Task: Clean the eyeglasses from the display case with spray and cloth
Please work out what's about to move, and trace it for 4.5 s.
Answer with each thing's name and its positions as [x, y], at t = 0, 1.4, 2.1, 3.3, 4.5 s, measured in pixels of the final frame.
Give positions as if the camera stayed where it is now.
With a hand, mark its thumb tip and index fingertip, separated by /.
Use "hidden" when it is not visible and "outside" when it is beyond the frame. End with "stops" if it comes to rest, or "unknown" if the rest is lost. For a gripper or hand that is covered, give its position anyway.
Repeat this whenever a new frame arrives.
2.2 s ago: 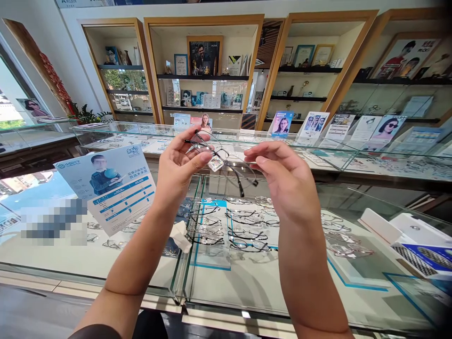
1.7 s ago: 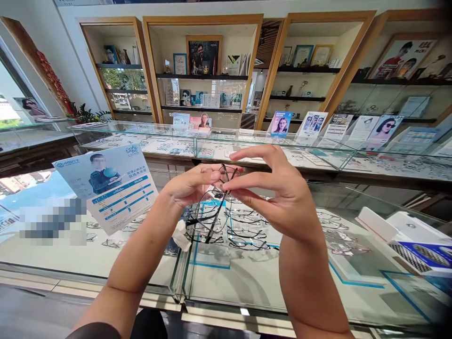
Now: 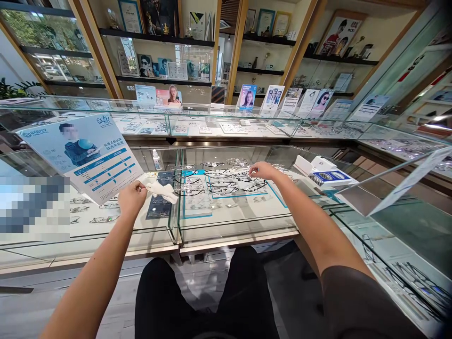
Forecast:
thin metal-framed eyeglasses with tag: [250, 175] [204, 149] [193, 156] [190, 158] [190, 159]
left hand: [144, 190]/[144, 191] [176, 155]/[172, 159] [187, 153]/[184, 158] [187, 158]/[184, 160] [191, 160]/[188, 160]
right hand: [251, 175]/[250, 175] [206, 150]/[204, 150] [196, 156]/[193, 159] [193, 160]/[191, 164] [191, 159]/[193, 162]

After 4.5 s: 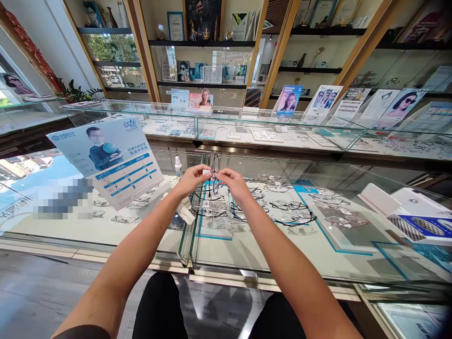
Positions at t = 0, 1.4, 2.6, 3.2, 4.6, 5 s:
thin metal-framed eyeglasses with tag: [213, 173] [221, 172] [235, 161] [236, 159] [210, 172] [222, 168]
small white spray bottle: [178, 167] [178, 167] [178, 167] [179, 166] [197, 171] [207, 179]
left hand: [215, 176]/[211, 174] [216, 179]/[220, 173] [209, 175]/[212, 166] [187, 172]/[182, 168] [204, 165]/[203, 175] [217, 176]/[209, 182]
right hand: [215, 175]/[217, 177] [221, 169]/[225, 172] [237, 161]/[239, 162] [237, 161]/[240, 163] [210, 175]/[214, 179] [222, 168]/[223, 172]

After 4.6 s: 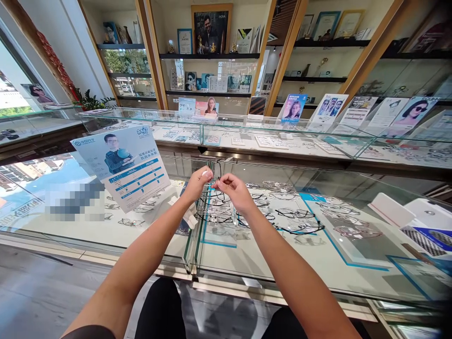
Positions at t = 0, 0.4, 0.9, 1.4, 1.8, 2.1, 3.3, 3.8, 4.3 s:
thin metal-framed eyeglasses with tag: [217, 177] [228, 173] [232, 172] [233, 172] [235, 172] [234, 172] [231, 174] [231, 174] [237, 171]
small white spray bottle: [205, 176] [213, 184] [187, 168] [185, 172] stops
beige cleaning cloth: [189, 218] [189, 218] [189, 218] [189, 218] [189, 218] [185, 229] [157, 234] [199, 204] [225, 203]
left hand: [211, 170]/[209, 180] [223, 182]/[215, 187] [191, 171]/[189, 172] [189, 176]/[186, 174] [196, 195]/[190, 198] [188, 225]/[189, 217] [174, 185]/[170, 190] [204, 163]/[197, 173] [223, 171]/[219, 174]
right hand: [217, 180]/[220, 185] [228, 174]/[229, 177] [231, 173]/[231, 175] [231, 172]/[233, 175] [233, 171]/[235, 174] [231, 171]/[234, 174] [229, 174]/[232, 176] [232, 175]/[234, 177] [237, 172]/[237, 175]

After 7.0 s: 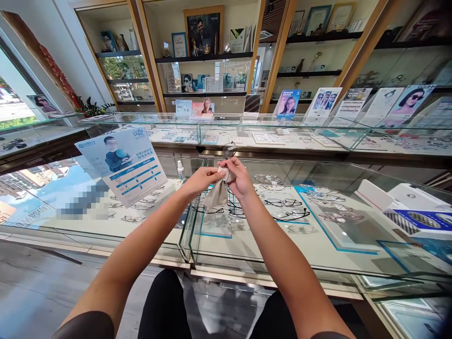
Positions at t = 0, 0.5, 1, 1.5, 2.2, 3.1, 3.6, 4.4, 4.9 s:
thin metal-framed eyeglasses with tag: [229, 161] [229, 157] [225, 159] [221, 168] [223, 161] [223, 163] [220, 162] [214, 164] [212, 165]
beige cleaning cloth: [218, 190] [224, 184] [221, 182] [219, 178] [220, 178] [220, 181] [209, 183] [207, 183] [207, 180]
left hand: [230, 173]/[225, 181] [232, 176]/[231, 168] [228, 177]/[225, 179] [226, 172]/[224, 174] [226, 176]/[225, 176] [223, 169]/[221, 176] [206, 157]/[209, 171] [212, 160]/[215, 161] [214, 162]/[212, 171]
right hand: [226, 161]/[230, 165] [228, 161]/[231, 164] [224, 162]/[228, 166] [223, 163]/[223, 168] [222, 163]/[225, 167] [220, 164]/[220, 167] [221, 163]/[220, 168] [213, 169]/[215, 176] [213, 169]/[216, 176]

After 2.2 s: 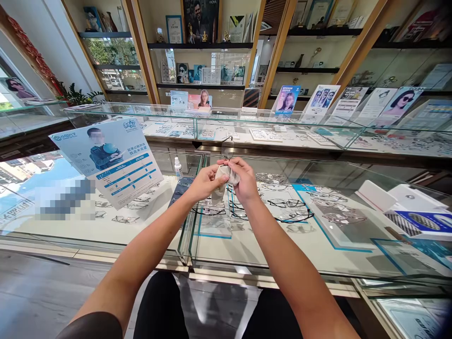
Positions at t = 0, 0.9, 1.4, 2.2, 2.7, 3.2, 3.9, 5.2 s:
thin metal-framed eyeglasses with tag: [227, 160] [227, 162] [224, 161] [217, 162] [215, 164] [216, 166] stops
beige cleaning cloth: [224, 179] [224, 181] [212, 183] [208, 182] [207, 180] [208, 179] [211, 177] [212, 173]
left hand: [231, 177]/[228, 176] [228, 169]/[224, 176] [208, 155]/[211, 170] [215, 159]/[217, 158] [217, 161]/[214, 169] [217, 160]/[214, 164] [219, 163]/[218, 167] [220, 166]/[220, 160]
right hand: [227, 162]/[229, 166] [225, 163]/[224, 166] [226, 162]/[224, 167] [216, 168]/[218, 176] [216, 168]/[219, 175] [214, 170]/[218, 177] [219, 166]/[223, 174] [219, 168]/[222, 175]

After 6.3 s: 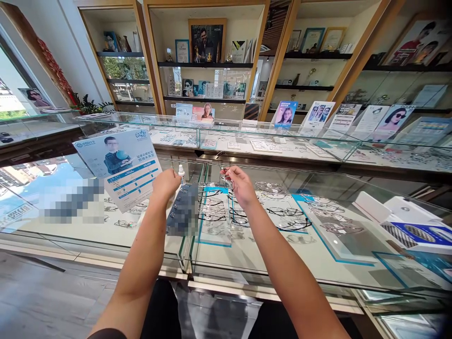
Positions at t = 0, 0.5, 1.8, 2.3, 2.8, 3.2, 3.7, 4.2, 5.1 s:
thin metal-framed eyeglasses with tag: [225, 174] [217, 173] [223, 121] [230, 126] [229, 124] [229, 123] [230, 123] [234, 125] [234, 125]
beige cleaning cloth: [168, 195] [158, 206] hidden hidden hidden hidden hidden hidden hidden
left hand: [183, 175]/[175, 178] [217, 180]/[211, 158] [213, 130]/[191, 112] [222, 135]/[203, 121] [216, 133]/[205, 118] [213, 133]/[206, 116] [214, 133]/[206, 118] [221, 138]/[206, 123] [217, 134]/[206, 119]
right hand: [227, 170]/[229, 176] [221, 175]/[223, 182] [243, 141]/[251, 115] [251, 136]/[256, 119] [251, 133]/[253, 119] [251, 134]/[250, 119] [253, 135]/[252, 119] [258, 133]/[253, 118] [256, 133]/[256, 119]

